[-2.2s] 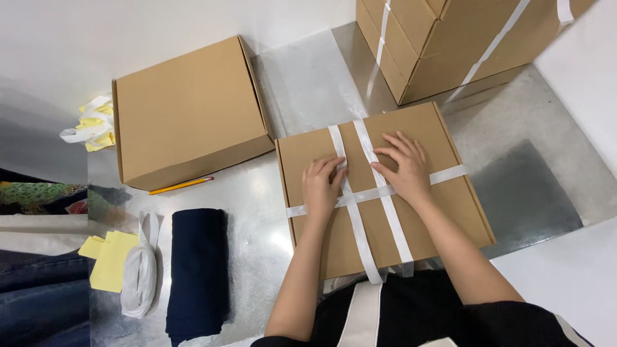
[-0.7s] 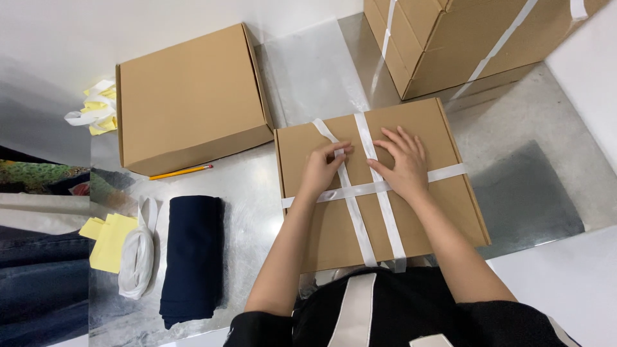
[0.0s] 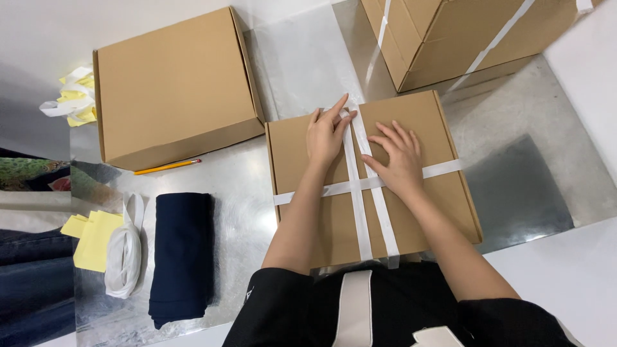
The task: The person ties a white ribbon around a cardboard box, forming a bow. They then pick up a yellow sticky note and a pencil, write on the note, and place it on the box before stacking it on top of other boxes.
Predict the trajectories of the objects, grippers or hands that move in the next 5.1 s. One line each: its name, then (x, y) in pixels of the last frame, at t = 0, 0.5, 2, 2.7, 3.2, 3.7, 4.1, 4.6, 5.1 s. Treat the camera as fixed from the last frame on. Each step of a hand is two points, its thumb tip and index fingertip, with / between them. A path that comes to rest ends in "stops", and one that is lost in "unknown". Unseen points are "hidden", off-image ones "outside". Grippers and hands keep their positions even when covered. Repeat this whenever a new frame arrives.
left hand: (347, 119)/(344, 96) (347, 113)/(342, 95) (340, 110)/(336, 91) (344, 99)/(343, 86) (344, 100)/(345, 87) (343, 103)/(342, 82) (326, 85)/(331, 77) (305, 56)/(300, 36) (349, 151)/(354, 138)
right hand: (360, 156)/(368, 139) (361, 221)/(369, 208) (380, 233)/(385, 242) (373, 207)/(378, 208) (373, 202)/(381, 203) (386, 206)/(394, 219) (381, 209)/(383, 221) (380, 212)/(383, 224) (376, 210)/(377, 214)

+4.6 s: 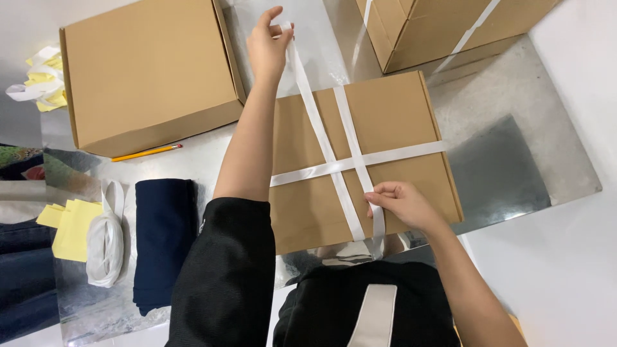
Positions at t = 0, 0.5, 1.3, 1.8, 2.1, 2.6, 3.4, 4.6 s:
left hand: (287, 32)/(281, 10) (334, 132)/(339, 119) (357, 178)/(355, 172) (356, 184)/(346, 180) (357, 183)/(349, 181) (359, 184)/(357, 179) (358, 184)/(352, 174) (331, 168)/(338, 156)
right hand: (365, 194)/(368, 206) (361, 192)/(363, 195) (358, 206)/(360, 214) (331, 148)/(336, 144) (317, 141)/(321, 134) (333, 126)/(336, 119) (334, 122)/(338, 115) (388, 113)/(394, 115)

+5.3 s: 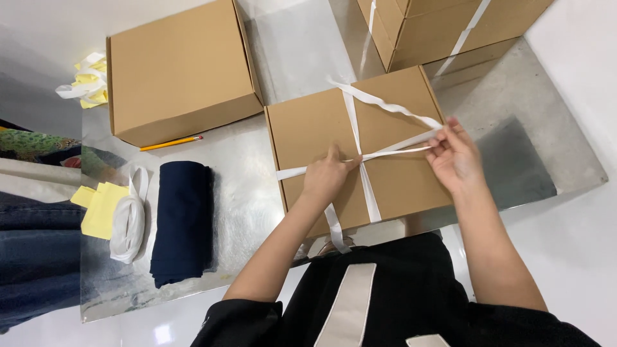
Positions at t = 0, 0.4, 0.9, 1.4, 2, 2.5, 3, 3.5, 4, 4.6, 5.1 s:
flat cardboard box with ribbon: (362, 154) (362, 154) (362, 154) (362, 154) (362, 154) (362, 154) (362, 168) (355, 168) stops
white ribbon: (362, 158) (363, 157) (364, 159) (363, 162) (364, 159) (358, 155) (355, 170) (354, 182) stops
left hand: (340, 167)/(358, 162) (337, 166)/(361, 157) (341, 169)/(348, 168) (344, 169)/(344, 169) (337, 174)/(333, 181) (328, 133)/(331, 144) (331, 142)/(332, 155) (347, 163)/(351, 171) (355, 172)/(363, 164) (369, 171)/(372, 167) (363, 172)/(364, 166)
right hand: (445, 126)/(449, 121) (509, 131)/(514, 122) (392, 161)/(402, 156) (399, 169)/(399, 163) (405, 174)/(404, 179) (403, 142)/(396, 154) (381, 132)/(381, 148) (361, 168)/(357, 170) (357, 175)/(349, 166) (356, 185)/(341, 172) (357, 186)/(361, 161)

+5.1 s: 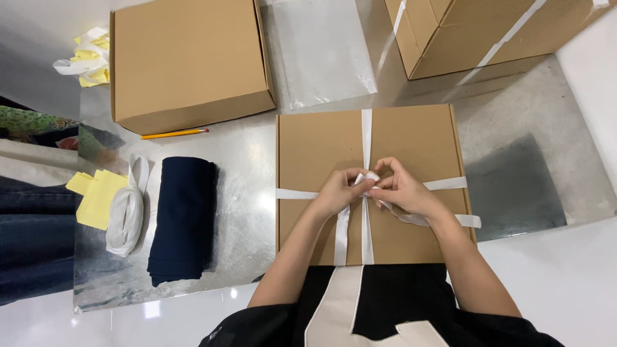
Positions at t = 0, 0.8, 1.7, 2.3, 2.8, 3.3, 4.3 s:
left hand: (376, 183)/(378, 176) (377, 194)/(381, 191) (371, 180)/(378, 178) (340, 175)/(342, 172) (320, 180)/(318, 182) (372, 210)/(373, 197) (361, 183)/(357, 181)
right hand: (369, 198)/(375, 171) (386, 183)/(386, 165) (380, 182)/(375, 178) (414, 181)/(412, 178) (424, 189)/(422, 184) (419, 193)/(421, 188) (404, 205)/(406, 197)

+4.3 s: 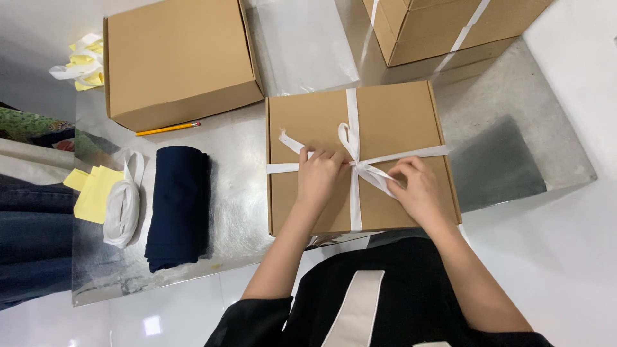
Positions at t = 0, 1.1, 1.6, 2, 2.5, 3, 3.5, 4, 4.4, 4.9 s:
yellow sticky note: (96, 195) (96, 195) (96, 195) (96, 195) (102, 191) (117, 189) (98, 169) (265, 105) (374, 91) (392, 98)
yellow pencil: (168, 129) (168, 129) (168, 129) (168, 129) (161, 130) (182, 143) (177, 123) (281, 76) (393, 51) (393, 117)
left hand: (346, 166)/(342, 165) (309, 186)/(307, 186) (294, 189)/(292, 184) (179, 206)/(174, 204) (105, 210)/(90, 207) (124, 205)/(108, 206) (101, 188)/(86, 178) (260, 127)/(243, 114) (356, 117)/(344, 112) (383, 94)/(376, 97)
right hand: (388, 184)/(390, 176) (399, 145)/(405, 127) (298, 167)/(289, 156) (243, 153)/(232, 146) (201, 136)/(190, 128) (214, 142)/(212, 135) (205, 139)/(210, 142) (293, 104)/(290, 98) (389, 87)/(388, 85) (396, 121)/(390, 101)

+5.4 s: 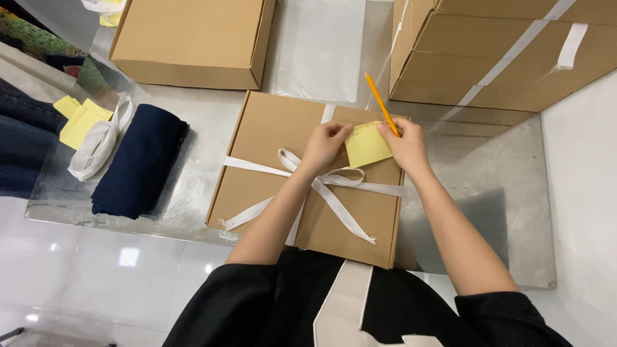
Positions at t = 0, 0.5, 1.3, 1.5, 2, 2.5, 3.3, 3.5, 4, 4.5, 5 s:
yellow sticky note: (367, 145) (366, 141) (366, 147) (363, 145) (363, 146) (361, 148) (355, 152) (354, 152) (357, 151) stops
yellow pencil: (383, 107) (374, 108) (381, 99) (380, 97) (406, 84) (391, 104) (399, 144) (396, 146) (394, 140) (391, 129) (391, 130)
left hand: (354, 127)/(353, 129) (355, 143)/(349, 131) (356, 144)/(347, 134) (354, 146)/(346, 133) (347, 140)/(344, 131) (343, 135)/(342, 127) (337, 132)/(338, 131) (339, 132)/(339, 130) (348, 139)/(341, 137) (347, 138)/(341, 134) (349, 138)/(343, 133)
right hand: (378, 125)/(382, 124) (377, 125)/(383, 126) (382, 116)/(389, 124) (383, 115)/(388, 122) (399, 117)/(416, 90) (417, 126)/(395, 102) (373, 125)/(369, 133) (374, 122)/(366, 130) (376, 116)/(366, 118) (377, 104)/(367, 107) (368, 105)/(366, 105)

